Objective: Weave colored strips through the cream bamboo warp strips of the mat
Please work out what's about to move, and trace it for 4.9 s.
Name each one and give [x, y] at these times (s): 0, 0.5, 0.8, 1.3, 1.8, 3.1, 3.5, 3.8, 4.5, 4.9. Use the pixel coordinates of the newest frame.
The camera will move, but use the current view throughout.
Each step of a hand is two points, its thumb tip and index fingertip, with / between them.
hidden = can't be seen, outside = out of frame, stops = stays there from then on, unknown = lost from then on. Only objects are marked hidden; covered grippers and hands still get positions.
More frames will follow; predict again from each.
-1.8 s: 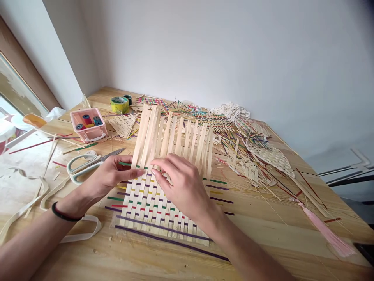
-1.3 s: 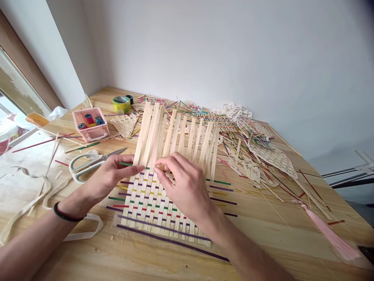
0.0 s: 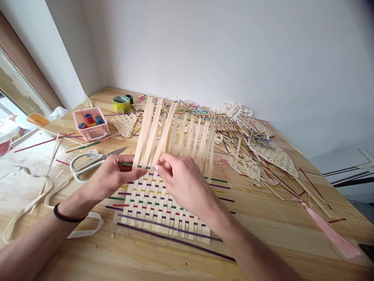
left hand: [147, 172]/[151, 168] [151, 172]/[151, 173] [150, 171]/[150, 172] [148, 171]/[141, 175] [139, 163]/[132, 168] [130, 161]/[125, 168] [136, 162]/[127, 170] [134, 163]/[126, 170] [133, 162]/[130, 168] [136, 165]/[131, 168]
right hand: [156, 165]/[156, 172] [158, 166]/[157, 173] [157, 165]/[156, 171] [183, 154]/[176, 152] [235, 174]/[227, 174] [225, 178]/[214, 183] stops

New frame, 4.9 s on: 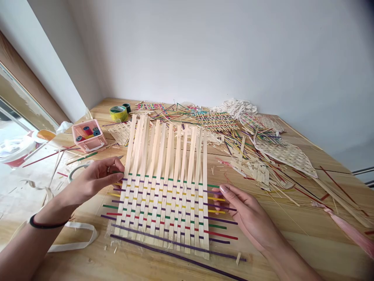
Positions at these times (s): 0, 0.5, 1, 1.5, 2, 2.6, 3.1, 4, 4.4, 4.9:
left hand: [125, 175]/[122, 179] [128, 180]/[122, 178] [130, 181]/[122, 180] [124, 175]/[120, 171] [128, 187]/[130, 185] [128, 183]/[128, 188] [127, 184]/[129, 183] [127, 180]/[127, 187] [125, 171]/[126, 175] [125, 175]/[124, 170]

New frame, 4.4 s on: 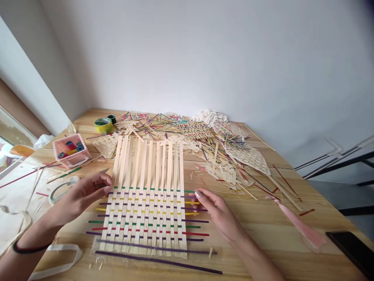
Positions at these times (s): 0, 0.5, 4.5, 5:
left hand: [110, 186]/[112, 189] [111, 189]/[110, 183] [112, 197]/[115, 195] [110, 185]/[107, 196]
right hand: [195, 191]/[191, 197] [194, 194]/[190, 191] [196, 204]/[188, 191] [197, 200]/[190, 188]

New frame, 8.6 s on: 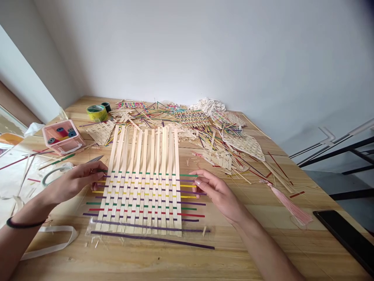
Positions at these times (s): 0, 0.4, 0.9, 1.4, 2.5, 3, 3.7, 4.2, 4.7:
right hand: [194, 179]/[189, 176] [197, 180]/[190, 176] [195, 178]/[189, 176] [194, 182]/[189, 176] [197, 185]/[189, 177] [195, 187]/[188, 178] [196, 185]/[189, 178] [198, 184]/[189, 180] [198, 181]/[189, 180]

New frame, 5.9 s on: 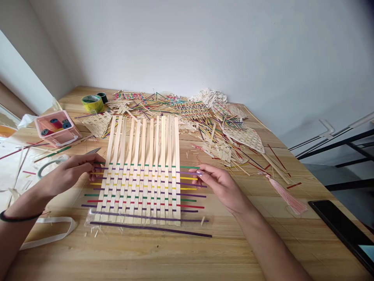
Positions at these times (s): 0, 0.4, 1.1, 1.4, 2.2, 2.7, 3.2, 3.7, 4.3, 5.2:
right hand: [196, 171]/[192, 176] [197, 171]/[193, 176] [197, 170]/[193, 175] [199, 170]/[193, 175] [198, 170]/[194, 176] [197, 170]/[189, 173] [200, 166]/[195, 167] [181, 202]/[195, 220] [171, 208]/[177, 227] [168, 207]/[174, 224]

